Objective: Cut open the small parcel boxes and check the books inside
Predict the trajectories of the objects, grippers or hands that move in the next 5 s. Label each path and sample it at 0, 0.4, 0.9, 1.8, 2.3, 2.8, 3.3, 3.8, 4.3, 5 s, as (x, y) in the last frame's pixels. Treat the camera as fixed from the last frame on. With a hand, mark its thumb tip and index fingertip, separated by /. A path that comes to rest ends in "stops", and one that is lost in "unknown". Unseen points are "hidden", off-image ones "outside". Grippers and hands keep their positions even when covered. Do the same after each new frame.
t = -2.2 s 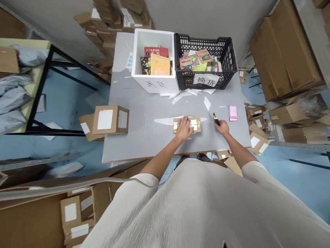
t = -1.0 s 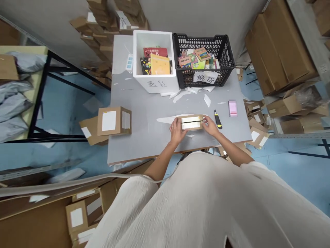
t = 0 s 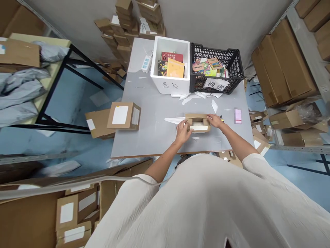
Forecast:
white foam wrapping sheet: (198, 125) (198, 125) (198, 125) (198, 125) (198, 125) (194, 126) (194, 127) (194, 127) (196, 122) (220, 123)
left hand: (191, 129)/(191, 127) (190, 137)/(193, 130) (189, 134)/(187, 124) (192, 133)/(191, 117) (191, 133)/(191, 117) (192, 134)/(191, 117) (191, 134)/(190, 118) (191, 134)/(190, 118) (192, 134)/(191, 117) (191, 133)/(188, 117)
right hand: (207, 117)/(206, 117) (205, 123)/(206, 118) (203, 124)/(205, 118) (214, 125)/(216, 116) (212, 122)/(209, 118) (200, 128)/(201, 127) (198, 130)/(199, 126) (199, 128)/(199, 126) (203, 120)/(201, 118) (224, 126)/(224, 124)

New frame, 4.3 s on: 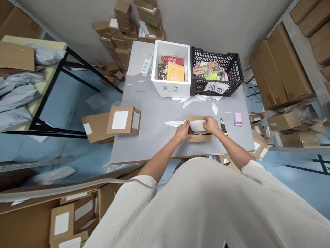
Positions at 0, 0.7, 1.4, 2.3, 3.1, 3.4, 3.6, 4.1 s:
small cardboard parcel box: (199, 130) (196, 129) (197, 129) (192, 116) (175, 105) stops
white foam wrapping sheet: (198, 125) (220, 126) (219, 126) stops
left hand: (194, 137)/(192, 121) (193, 137)/(189, 121) (190, 136)/(190, 124) (183, 126)/(184, 127) (171, 119)/(173, 113) (182, 120)/(185, 116) (192, 124)/(196, 119) (210, 132)/(213, 130)
right hand: (205, 123)/(203, 121) (225, 128)/(225, 127) (214, 131)/(211, 127) (204, 125)/(202, 120) (187, 116)/(186, 110) (198, 119)/(196, 114) (209, 124)/(207, 120) (221, 133)/(219, 129)

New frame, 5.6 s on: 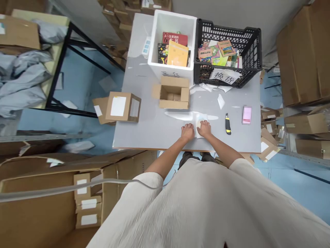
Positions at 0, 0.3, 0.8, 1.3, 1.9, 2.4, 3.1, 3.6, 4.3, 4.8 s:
white foam wrapping sheet: (199, 125) (195, 124) (197, 126) (203, 127) (202, 127) (202, 127) (188, 126) (183, 125) (187, 125) (186, 125)
small blue and yellow picture book: hidden hidden hidden (210, 121) (209, 121) (212, 121) (197, 125) (197, 124) (203, 120) (207, 122)
left hand: (192, 130)/(194, 127) (188, 132)/(190, 128) (191, 132)/(193, 129) (196, 137)/(200, 131) (195, 138)/(199, 131) (194, 139)/(198, 131) (191, 137)/(194, 130) (187, 138)/(190, 133) (190, 137)/(192, 133) (199, 135)/(204, 128)
right hand: (198, 128)/(200, 123) (193, 128)/(196, 123) (201, 126)/(201, 125) (214, 128)/(214, 125) (207, 129)/(210, 126) (209, 127)/(210, 126) (205, 130)/(204, 127) (194, 133)/(197, 128) (209, 126)/(206, 125) (210, 131)/(207, 128)

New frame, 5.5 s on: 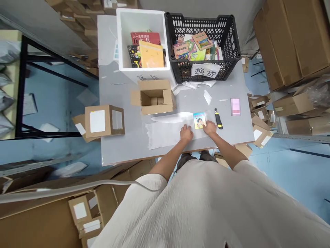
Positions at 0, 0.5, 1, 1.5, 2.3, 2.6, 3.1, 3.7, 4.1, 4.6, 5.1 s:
white foam wrapping sheet: (174, 132) (177, 135) (183, 129) (190, 124) (155, 94) (143, 90) (151, 97) (153, 98) (156, 98) (153, 96) (153, 96)
small blue and yellow picture book: (200, 121) (199, 120) (205, 117) (207, 115) (207, 115) (207, 115) (207, 115) (207, 115) (207, 115) (205, 116) (204, 116)
left hand: (191, 133)/(191, 127) (189, 130)/(191, 126) (184, 121)/(188, 117) (186, 117)/(189, 113) (157, 106)/(159, 104) (150, 107)/(151, 102) (152, 104)/(155, 102) (154, 108)/(160, 104) (159, 104)/(162, 99) (182, 111)/(189, 106) (198, 125)/(203, 121)
right hand: (204, 125)/(205, 125) (205, 123)/(205, 123) (202, 120)/(202, 115) (191, 116)/(190, 116) (164, 103)/(167, 92) (149, 98)/(150, 87) (159, 104)/(157, 95) (162, 108)/(159, 106) (170, 104)/(167, 101) (199, 113)/(197, 110) (209, 122)/(208, 119)

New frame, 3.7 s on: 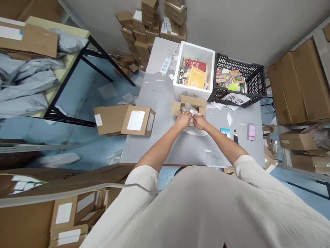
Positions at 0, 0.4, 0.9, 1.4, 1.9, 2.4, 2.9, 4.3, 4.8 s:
left hand: (188, 119)/(192, 117) (193, 117)/(196, 114) (212, 127)/(218, 124) (218, 141)/(221, 139) (217, 145)/(220, 141) (220, 137)/(221, 136) (221, 131)/(216, 135) (218, 129)/(214, 132) (222, 135)/(218, 134)
right hand: (194, 120)/(190, 118) (203, 119)/(199, 116) (222, 132)/(219, 128) (226, 141)/(224, 138) (224, 140)/(222, 138) (221, 138)/(220, 134) (224, 137)/(223, 133) (225, 137)/(224, 135) (227, 136)/(226, 137)

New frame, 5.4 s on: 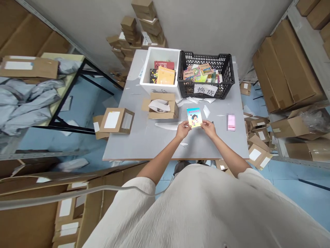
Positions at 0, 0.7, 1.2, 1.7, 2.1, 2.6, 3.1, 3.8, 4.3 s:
small cardboard parcel box: (161, 106) (161, 106) (161, 106) (161, 108) (165, 109) (165, 108) (167, 109) (175, 107) (198, 108)
white foam wrapping sheet: (159, 106) (159, 106) (159, 106) (159, 106) (159, 106) (158, 106) (160, 109) (169, 103) (196, 106)
small blue and yellow picture book: (194, 118) (192, 94) (188, 73) stops
left hand: (193, 126)/(190, 123) (186, 100)/(185, 100) (184, 93)/(185, 90) (159, 109)/(163, 106) (160, 114)/(159, 113) (154, 114)/(156, 109) (154, 120)/(156, 108) (161, 110)/(160, 102) (184, 113)/(184, 104)
right hand: (200, 123)/(200, 122) (193, 99)/(196, 100) (189, 90)/(191, 89) (179, 109)/(179, 108) (170, 116)/(173, 111) (172, 117)/(175, 113) (175, 116)/(177, 111) (183, 116)/(187, 110) (206, 119)/(210, 114)

